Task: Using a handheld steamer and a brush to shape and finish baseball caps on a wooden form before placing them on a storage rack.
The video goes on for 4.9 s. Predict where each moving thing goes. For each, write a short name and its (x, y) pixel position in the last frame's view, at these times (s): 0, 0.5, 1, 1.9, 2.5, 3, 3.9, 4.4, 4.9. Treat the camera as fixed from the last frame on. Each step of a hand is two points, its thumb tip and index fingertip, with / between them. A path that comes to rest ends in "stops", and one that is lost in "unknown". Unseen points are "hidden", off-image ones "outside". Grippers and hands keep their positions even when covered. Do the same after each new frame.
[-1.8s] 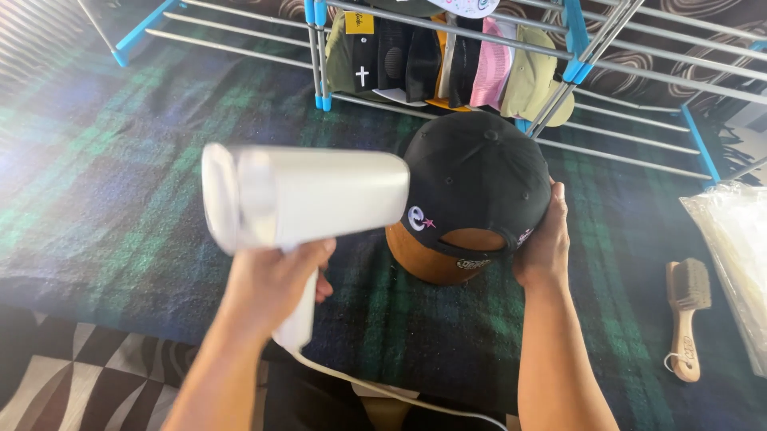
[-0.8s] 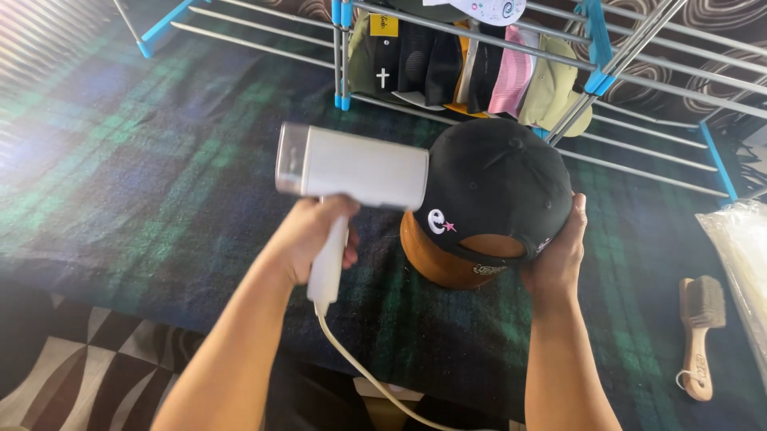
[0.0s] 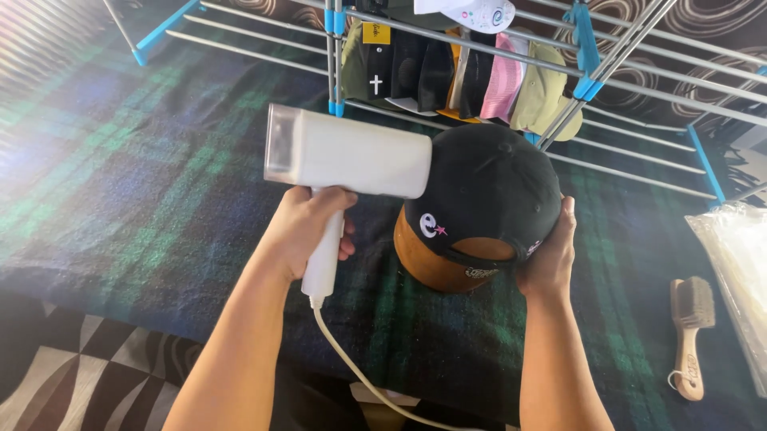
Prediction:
white handheld steamer: (345, 162) (338, 129) (444, 69) (424, 116) (623, 141) (583, 271) (383, 237) (676, 149) (715, 253)
left hand: (357, 198)/(350, 219) (339, 169)/(327, 170) (419, 80)/(400, 63) (398, 159)/(395, 148) (523, 177)/(483, 193) (475, 284)/(455, 241) (380, 290)/(367, 220) (604, 161)/(585, 114) (653, 263)/(638, 243)
right hand: (562, 190)/(539, 184) (568, 193)/(546, 183) (565, 198)/(538, 205) (573, 201)/(547, 186) (570, 199)/(538, 178) (567, 206)/(548, 177) (573, 207)/(547, 178) (588, 214)/(543, 189) (690, 276)/(657, 277)

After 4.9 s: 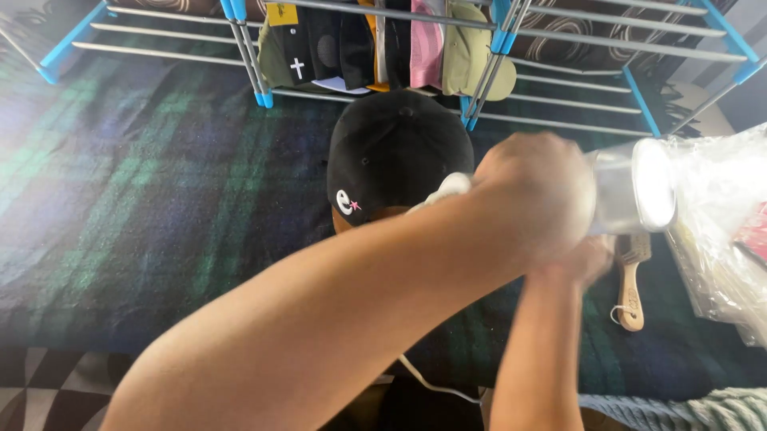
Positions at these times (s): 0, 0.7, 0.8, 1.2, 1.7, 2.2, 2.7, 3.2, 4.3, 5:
white handheld steamer: (617, 188) (583, 203) (597, 167) (553, 98) (525, 201) (547, 206) (540, 206) (490, 203) stops
wooden brush: (630, 281) (630, 281) (630, 281) (630, 281) (630, 281) (630, 281) (630, 281) (630, 281) (407, 106) (301, 206)
black baseball cap with white "range" lettering: (400, 156) (400, 156) (400, 156) (400, 156) (400, 156) (400, 156) (390, 162) (389, 163) (286, 162) (286, 162)
left hand: (565, 208)/(555, 190) (551, 329)/(572, 269) (509, 319)/(520, 284) (360, 254)/(347, 219) (370, 261)/(348, 217) (314, 156)/(321, 158) (339, 134)/(346, 132) (342, 139)/(342, 137) (320, 167)/(322, 149) (296, 167)/(295, 147)
right hand: (614, 214)/(585, 220) (586, 227)/(580, 208) (609, 200)/(577, 208) (589, 129)/(570, 116) (548, 222)/(527, 227) (569, 212)/(556, 215) (571, 221)/(588, 263) (486, 202)/(475, 194) (487, 161)/(471, 82) (360, 259)/(341, 227)

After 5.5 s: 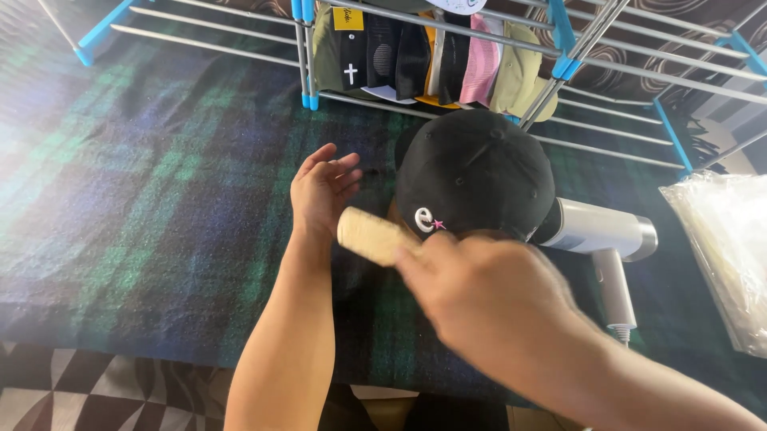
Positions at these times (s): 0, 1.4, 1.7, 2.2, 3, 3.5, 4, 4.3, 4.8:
wooden brush: (389, 245) (491, 162) (461, 193) (493, 166) (579, 212) (549, 232) (566, 158) (548, 246) (556, 228)
left hand: (339, 168)/(334, 148) (305, 152)/(314, 145) (304, 155)/(314, 148) (303, 152)/(311, 145) (304, 154)/(311, 149) (312, 153)/(318, 147) (310, 155)/(317, 146) (314, 156)/(322, 147) (322, 158)/(331, 149)
right hand: (447, 284)/(421, 265) (545, 219)/(520, 174) (499, 254)/(471, 214) (524, 238)/(507, 179) (573, 266)/(583, 230) (522, 289)/(552, 262) (571, 213)/(578, 182) (555, 262)/(554, 250) (566, 237)/(556, 224)

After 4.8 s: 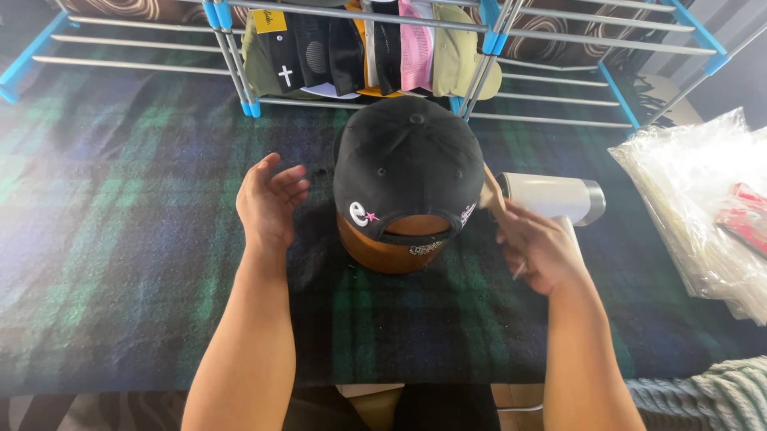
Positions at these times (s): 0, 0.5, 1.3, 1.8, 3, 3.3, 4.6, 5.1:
wooden brush: (496, 206) (500, 233) (381, 260) (366, 148) (505, 249) (499, 244) hidden (504, 255)
black baseball cap with white "range" lettering: (407, 169) (407, 169) (407, 169) (407, 169) (411, 168) (413, 163) (401, 61) (407, 61)
left hand: (263, 167)/(273, 156) (265, 165)/(277, 156) (260, 163)/(273, 155) (254, 161)/(268, 153) (340, 145)/(348, 148) (344, 144)/(348, 148) (390, 139)/(369, 186) (437, 139)/(428, 152)
right hand: (512, 213)/(505, 201) (509, 264)/(510, 242) (423, 305)/(399, 277) (399, 211)/(377, 160) (515, 263)/(513, 259) (515, 258)/(512, 252) (403, 140)/(383, 111) (445, 113)/(432, 101)

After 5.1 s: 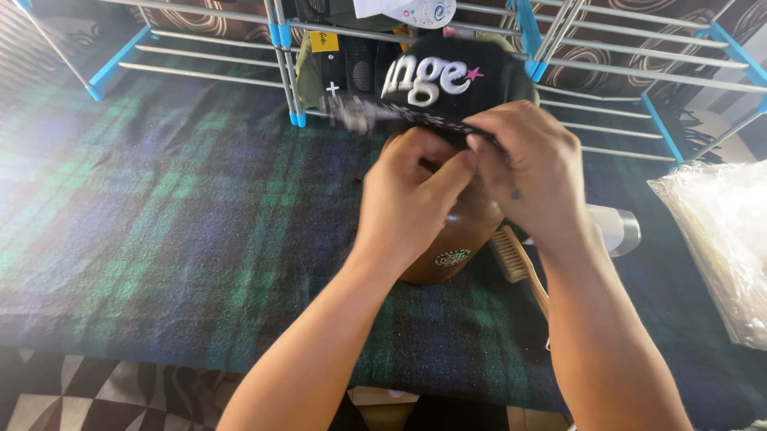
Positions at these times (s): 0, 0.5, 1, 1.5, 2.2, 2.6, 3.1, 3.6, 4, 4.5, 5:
wooden brush: (525, 273) (525, 273) (525, 273) (525, 273) (525, 273) (573, 241) (343, 194) (538, 273) (572, 267) (582, 294) (668, 300)
black baseball cap with white "range" lettering: (446, 86) (447, 116) (446, 199) (440, 217) (440, 217) (442, 218) (449, 179) (439, 216) stops
left hand: (469, 158)/(459, 170) (363, 149)/(378, 132) (367, 260)/(396, 254) (348, 196)/(357, 161) (355, 180)/(354, 175) (369, 266)/(382, 246) (363, 273)/(375, 250) (380, 289)/(367, 248) (377, 284)/(363, 246) (373, 280)/(362, 245) (444, 344)/(446, 330)
right hand: (478, 135)/(466, 123) (524, 176)/(523, 164) (512, 251)/(505, 243) (544, 188)/(532, 168) (542, 231)/(537, 231) (591, 276)/(587, 264) (400, 223)/(378, 183) (572, 303)/(564, 295) (600, 304)/(582, 280) (606, 342)/(600, 313) (675, 309)/(676, 310)

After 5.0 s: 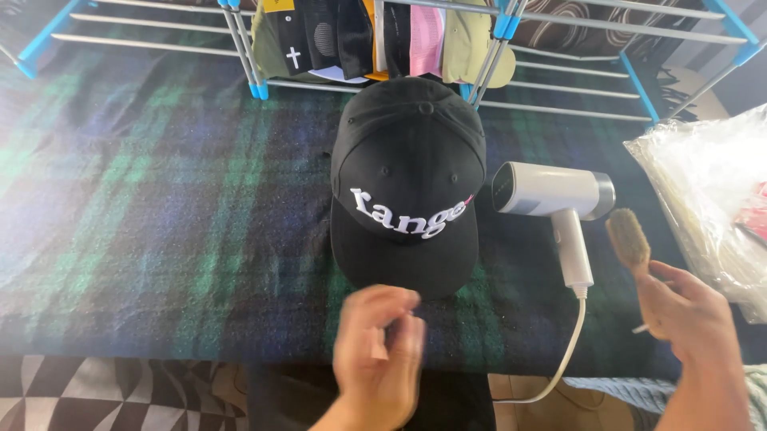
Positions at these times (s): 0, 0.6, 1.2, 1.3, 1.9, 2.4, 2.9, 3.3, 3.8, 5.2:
white handheld steamer: (556, 199) (546, 200) (554, 206) (498, 157) (168, 82) (335, 47) (311, 65) (240, 151) (239, 182) (224, 175)
left hand: (409, 320)/(409, 306) (488, 320)/(491, 308) (562, 219)/(570, 232) (512, 257)/(503, 215) (206, 168)/(221, 180) (316, 89)/(318, 91) (280, 102)/(289, 89) (266, 199)/(267, 216) (274, 212)/(275, 240) (240, 214)/(239, 218)
right hand: (643, 270)/(645, 270) (562, 262)/(571, 258) (491, 308)/(539, 292) (444, 314)/(496, 275) (487, 170)/(499, 141) (478, 139)/(478, 116) (480, 131)/(469, 110) (481, 137)/(474, 101) (482, 138)/(473, 102) (466, 235)/(465, 219)

